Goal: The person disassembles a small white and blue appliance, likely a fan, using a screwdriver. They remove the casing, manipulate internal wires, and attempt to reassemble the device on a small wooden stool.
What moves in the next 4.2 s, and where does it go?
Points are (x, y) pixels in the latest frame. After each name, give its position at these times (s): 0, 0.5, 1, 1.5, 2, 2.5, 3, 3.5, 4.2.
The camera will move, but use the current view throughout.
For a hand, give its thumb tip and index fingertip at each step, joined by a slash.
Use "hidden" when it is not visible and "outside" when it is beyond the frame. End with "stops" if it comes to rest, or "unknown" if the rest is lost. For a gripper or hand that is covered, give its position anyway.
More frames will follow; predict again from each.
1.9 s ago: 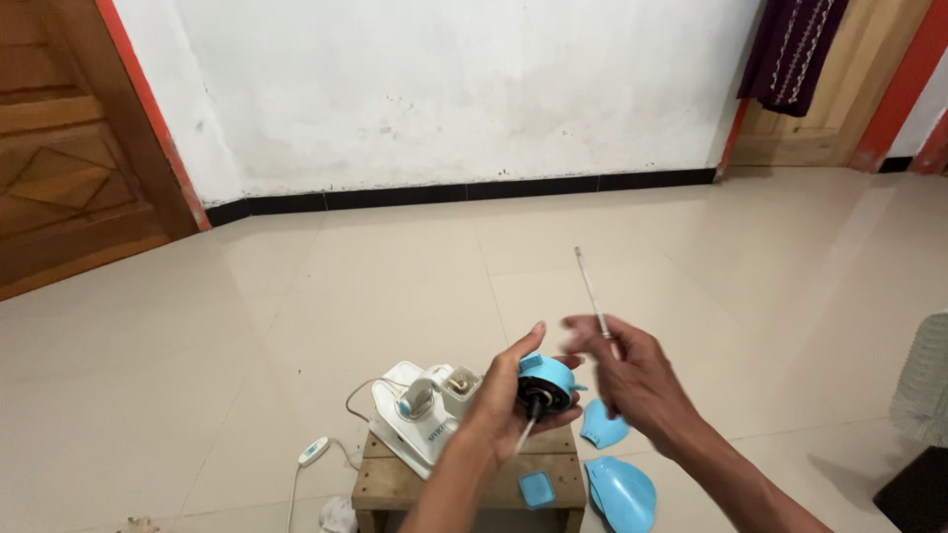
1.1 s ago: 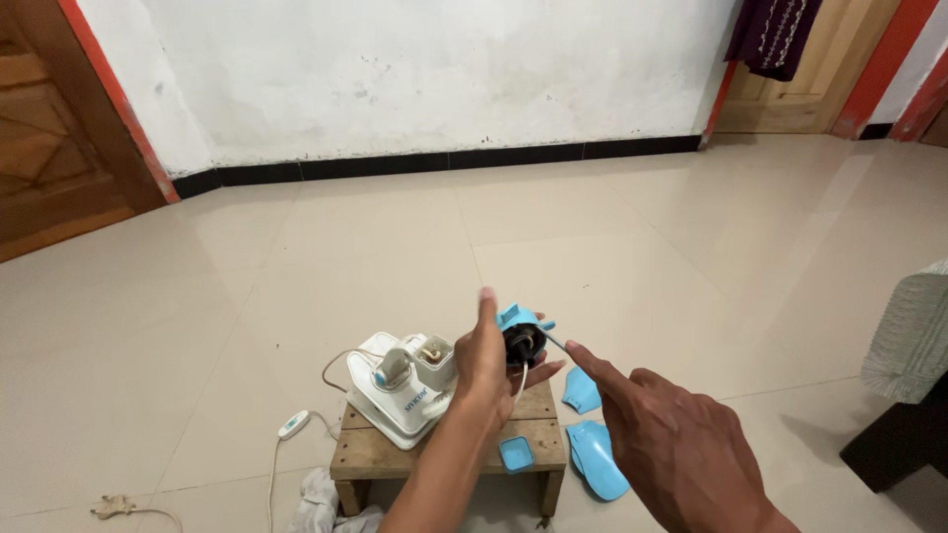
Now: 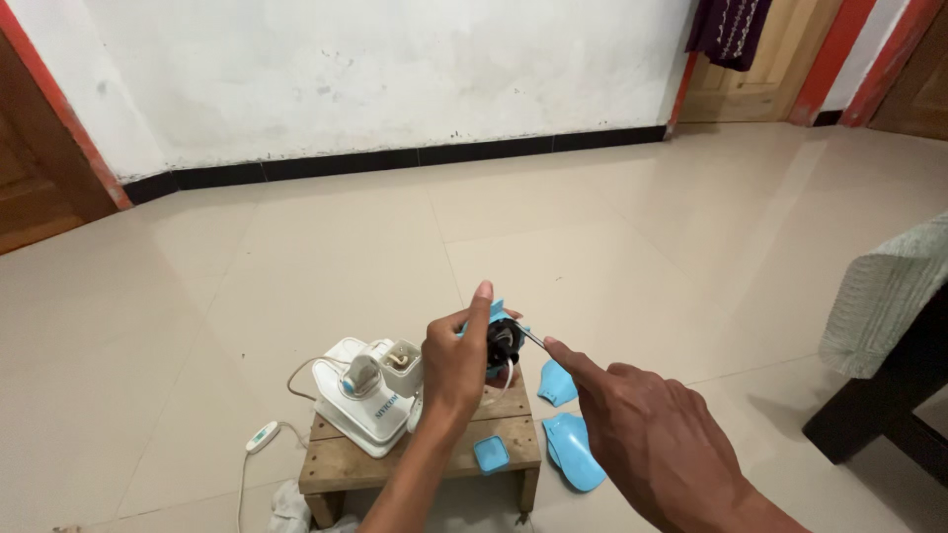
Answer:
blue round fan motor housing: (501, 335) (497, 337) (508, 346) (496, 370) (493, 368) (496, 360) (495, 354) (496, 355) (498, 374)
screwdriver: (547, 346) (540, 345) (573, 347) (583, 365) (589, 364) (593, 361) (578, 346) (560, 347) (571, 350)
left hand: (485, 285)/(517, 324) (465, 282)/(509, 324) (483, 288)/(508, 346) (473, 298)/(517, 361) (479, 319)/(523, 356) (479, 336)/(520, 338) (483, 337)/(511, 335) (487, 336)/(508, 339) (471, 307)/(511, 365)
right hand: (583, 395)/(556, 335) (583, 398)/(554, 339) (585, 355)/(562, 350) (593, 375)/(567, 372) (592, 370)/(568, 365) (596, 363)/(576, 362) (586, 359)/(556, 335) (583, 366)/(557, 346) (576, 352)/(553, 348)

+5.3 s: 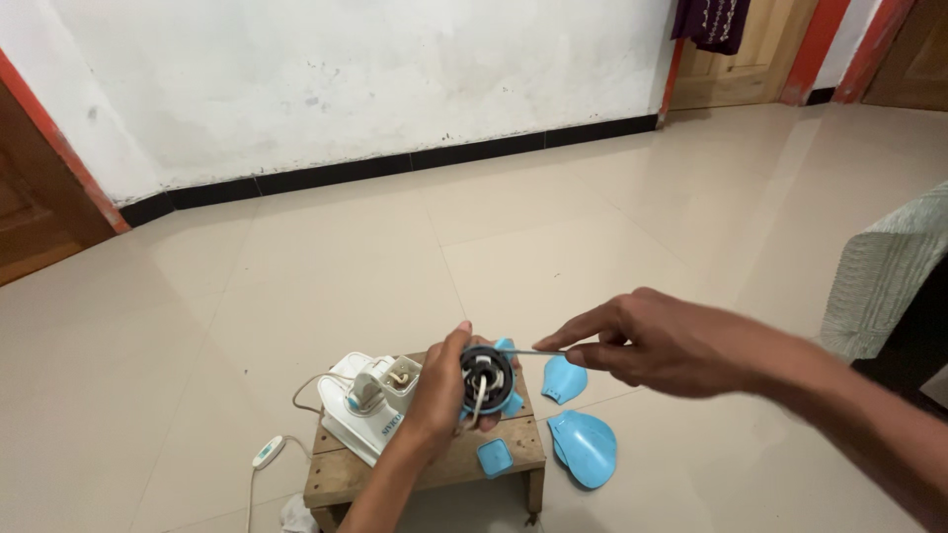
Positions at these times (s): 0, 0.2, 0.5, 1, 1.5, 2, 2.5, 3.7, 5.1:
blue round fan motor housing: (484, 379) (487, 365) (487, 359) (500, 368) (485, 344) (476, 332) (474, 330) (463, 320) (481, 335)
screwdriver: (563, 352) (563, 350) (565, 387) (534, 391) (533, 370) (535, 367) (533, 366) (523, 359) (548, 347)
left hand: (463, 320)/(509, 367) (458, 317)/(507, 352) (459, 309)/(513, 342) (485, 307)/(515, 357) (459, 301)/(494, 334) (449, 291)/(484, 317) (445, 290)/(483, 313) (435, 280)/(481, 304) (454, 290)/(498, 318)
right hand: (563, 364)/(548, 356) (580, 365)/(556, 348) (601, 398)/(563, 381) (579, 403)/(595, 413) (583, 411)/(544, 358) (598, 414)/(548, 355) (594, 412)/(547, 353) (577, 402)/(535, 347) (601, 386)/(561, 340)

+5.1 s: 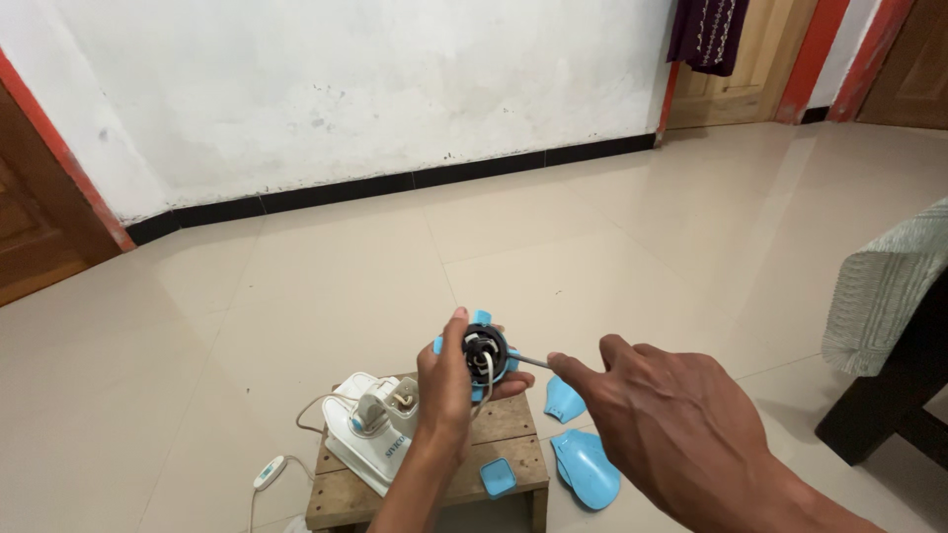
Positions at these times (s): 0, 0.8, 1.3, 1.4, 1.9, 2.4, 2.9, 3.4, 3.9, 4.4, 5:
blue round fan motor housing: (483, 354) (487, 361) (484, 358) (484, 355) (489, 354) (493, 351) (505, 348) (495, 354) (485, 363) (485, 354) (491, 362)
screwdriver: (550, 366) (552, 335) (545, 332) (556, 329) (506, 332) (507, 344) (523, 337) (517, 339) (506, 341) (507, 340) (553, 358)
left hand: (456, 310)/(500, 337) (458, 314)/(505, 336) (458, 317)/(494, 328) (457, 316)/(491, 326) (473, 320)/(494, 330) (474, 316)/(496, 335) (488, 306)/(513, 327) (458, 316)/(504, 320) (453, 322)/(509, 332) (455, 314)/(501, 321) (545, 378)/(476, 312)
right hand: (604, 406)/(563, 358) (514, 362)/(512, 351) (506, 345)/(504, 333) (516, 342)/(523, 349) (493, 360)/(527, 384) (499, 357)/(526, 380) (512, 347)/(533, 386) (501, 356)/(528, 369) (492, 365)/(513, 362) (496, 356)/(527, 365) (523, 354)/(507, 358)

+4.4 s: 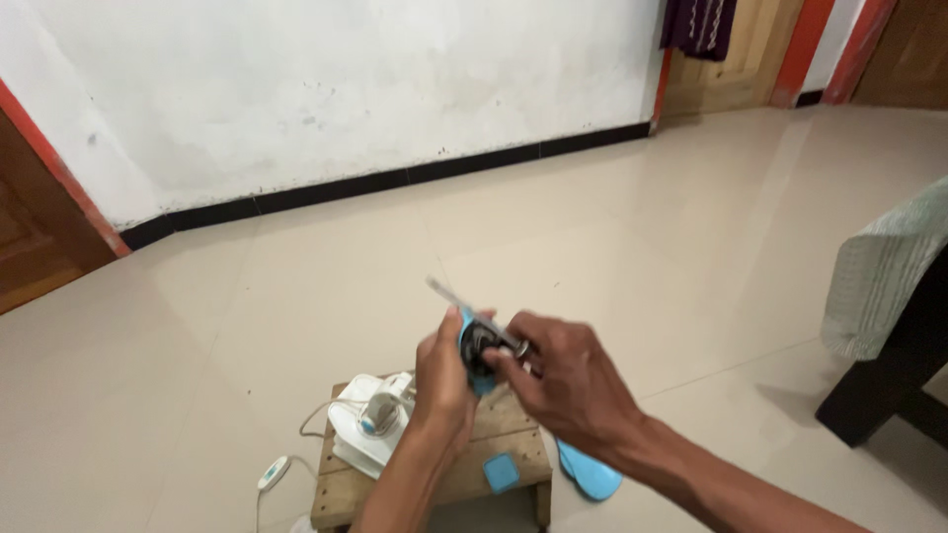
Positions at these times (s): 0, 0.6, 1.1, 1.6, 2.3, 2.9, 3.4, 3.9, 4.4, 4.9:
blue round fan motor housing: (480, 349) (486, 357) (506, 360) (498, 372) (513, 374) (521, 394) (518, 419) (517, 425) stops
screwdriver: (501, 335) (547, 351) (543, 395) (543, 336) (570, 395) (578, 412) (562, 430) (560, 427) (558, 432) (571, 429)
small blue square cap: (501, 472) (501, 472) (501, 472) (501, 472) hidden hidden outside stops
left hand: (448, 311)/(494, 316) (539, 371)/(469, 308) (532, 393)/(486, 337) (526, 397)/(475, 336) (543, 392)/(494, 350) (538, 415)/(505, 364) (536, 440)/(509, 405) (529, 442)/(505, 420) stops
right hand: (490, 351)/(522, 359) (517, 348)/(501, 353) (514, 369)/(496, 368) (537, 342)/(518, 361) (602, 415)/(579, 393) (591, 422)/(571, 408) (582, 438)/(560, 432) (574, 429)/(561, 430) (573, 440)/(558, 438) (579, 434)/(560, 433)

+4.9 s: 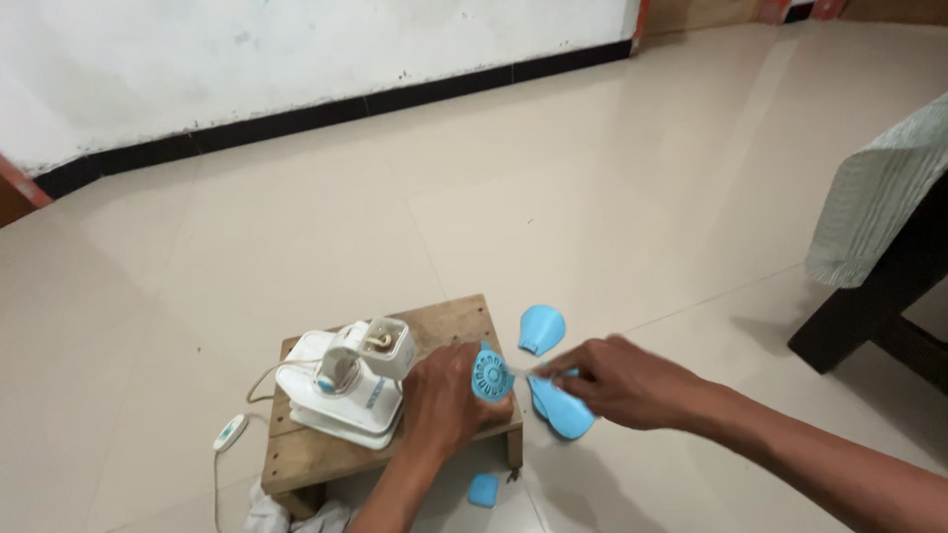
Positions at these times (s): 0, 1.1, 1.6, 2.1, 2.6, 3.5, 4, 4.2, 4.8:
blue round fan motor housing: (490, 375) (483, 371) (478, 367) (477, 365) (481, 365) (406, 395) (394, 389) stops
screwdriver: (548, 376) (566, 343) (540, 360) (537, 402) (535, 385) (475, 373) (488, 367) stops
left hand: (503, 391)/(479, 369) (503, 387)/(482, 368) (516, 379)/(478, 343) (516, 375)/(483, 337) (523, 376)/(484, 351) (363, 404)/(437, 385) (343, 399)/(402, 382) (342, 398)/(401, 380) (347, 399)/(411, 382)
right hand: (557, 382)/(537, 380) (540, 357)/(549, 365) (515, 370)/(495, 367) (508, 371)/(518, 397) (509, 365)/(520, 387) (452, 399)/(436, 376) (424, 413)/(434, 367) (419, 419)/(434, 365) (427, 414)/(436, 388)

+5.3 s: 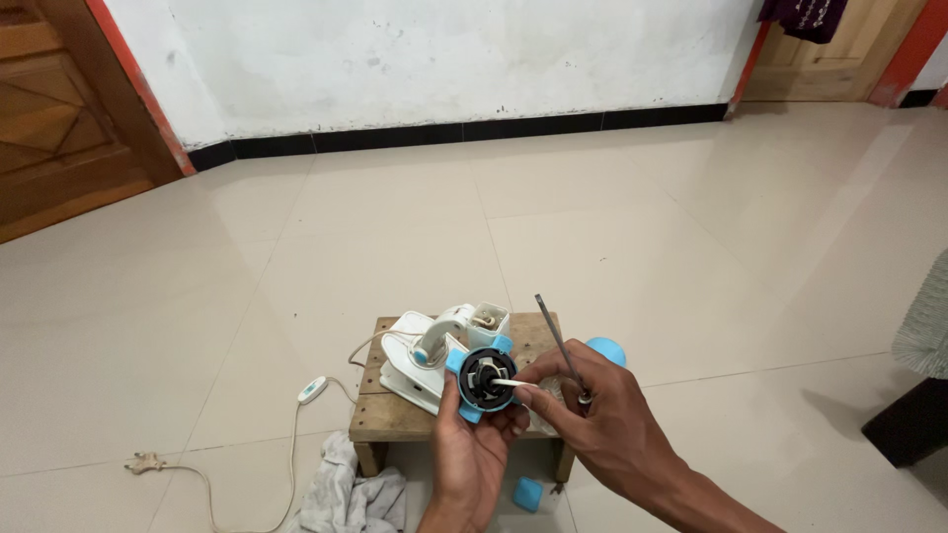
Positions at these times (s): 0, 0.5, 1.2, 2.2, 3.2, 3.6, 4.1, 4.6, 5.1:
blue round fan motor housing: (486, 379) (491, 378) (492, 377) (494, 373) (505, 373) (509, 377) (497, 380) stops
screwdriver: (572, 370) (550, 373) (545, 371) (540, 374) (525, 374) (567, 321) (604, 332) (556, 368) (555, 372)
left hand: (446, 378)/(498, 374) (453, 376)/(504, 369) (451, 378)/(507, 372) (452, 370)/(510, 367) (463, 370)/(507, 360) (463, 370)/(523, 378) (454, 378)/(511, 381) (449, 380)/(499, 377) (452, 381)/(504, 378)
right hand: (522, 395)/(533, 384) (507, 399)/(503, 362) (500, 392)/(518, 369) (505, 384)/(534, 372) (505, 385)/(515, 367) (546, 345)/(555, 332) (567, 355)/(571, 347) (520, 398)/(523, 383) (522, 404)/(522, 377)

